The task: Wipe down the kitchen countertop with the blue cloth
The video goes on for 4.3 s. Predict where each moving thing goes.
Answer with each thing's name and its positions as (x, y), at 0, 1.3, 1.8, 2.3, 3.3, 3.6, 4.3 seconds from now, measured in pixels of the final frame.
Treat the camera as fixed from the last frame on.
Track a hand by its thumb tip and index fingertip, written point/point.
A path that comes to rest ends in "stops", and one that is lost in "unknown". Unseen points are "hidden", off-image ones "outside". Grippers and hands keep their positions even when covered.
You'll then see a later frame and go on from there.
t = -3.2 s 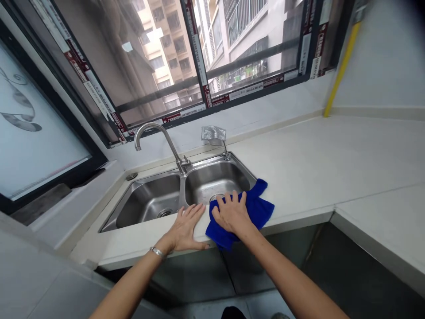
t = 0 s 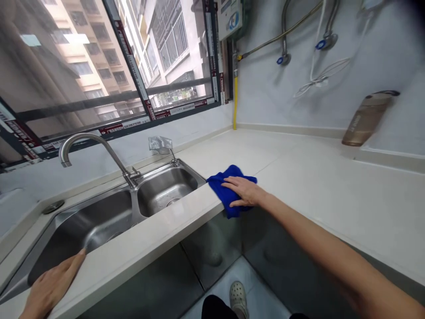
blue cloth: (231, 189) (245, 183) (291, 181) (332, 219) (248, 190) (232, 183) (220, 187)
right hand: (229, 205)/(222, 185) (233, 176)/(242, 168) (280, 175)/(288, 168) (315, 213)/(306, 194) (238, 186)/(232, 179) (221, 181)/(213, 177) (208, 188)/(205, 186)

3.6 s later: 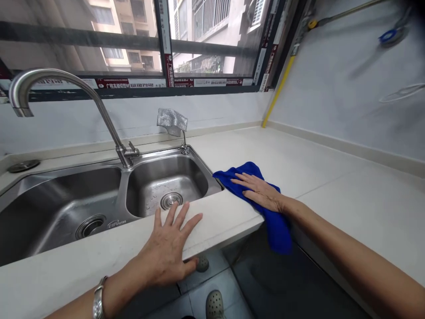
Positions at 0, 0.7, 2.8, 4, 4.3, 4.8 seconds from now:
blue cloth: (258, 198) (241, 201) (208, 169) (214, 181) (205, 175) (210, 183)
left hand: (193, 261)/(201, 217) (201, 267)/(201, 217) unknown
right hand: (242, 191)/(231, 181) (223, 198)/(217, 191) (193, 160)/(194, 154) (201, 175)/(203, 167) (193, 170)/(197, 161) (204, 174)/(204, 168)

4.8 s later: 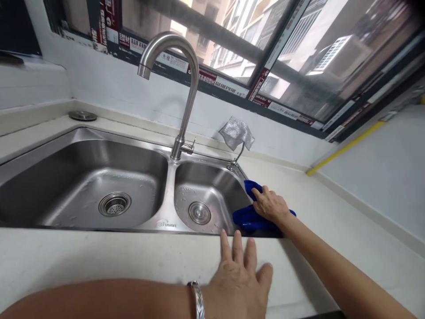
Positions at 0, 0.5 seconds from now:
blue cloth: (259, 213) (289, 245)
right hand: (257, 200)/(254, 192) (291, 234)/(281, 227)

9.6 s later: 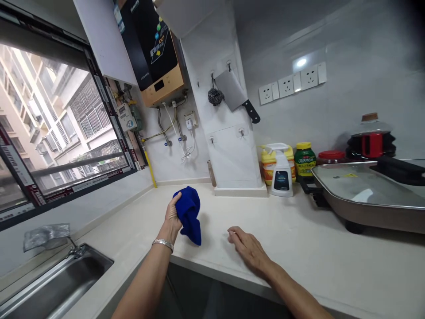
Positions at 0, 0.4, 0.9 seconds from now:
blue cloth: (189, 214) (207, 248) (206, 214)
left hand: (182, 194)/(187, 195) (204, 216)/(206, 213) (192, 196)/(186, 186)
right hand: (231, 232)/(227, 236) (222, 238)/(223, 223) (220, 201)/(220, 189)

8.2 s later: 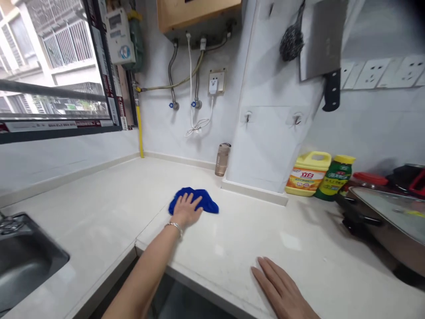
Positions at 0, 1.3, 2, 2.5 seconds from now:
blue cloth: (194, 201) (232, 240) outside (211, 309)
left hand: (203, 208)/(201, 198) outside/(57, 282) outside/(63, 282) outside/(65, 283)
right hand: outside/(254, 271) (226, 241)/(224, 226) outside (211, 306)/(189, 288)

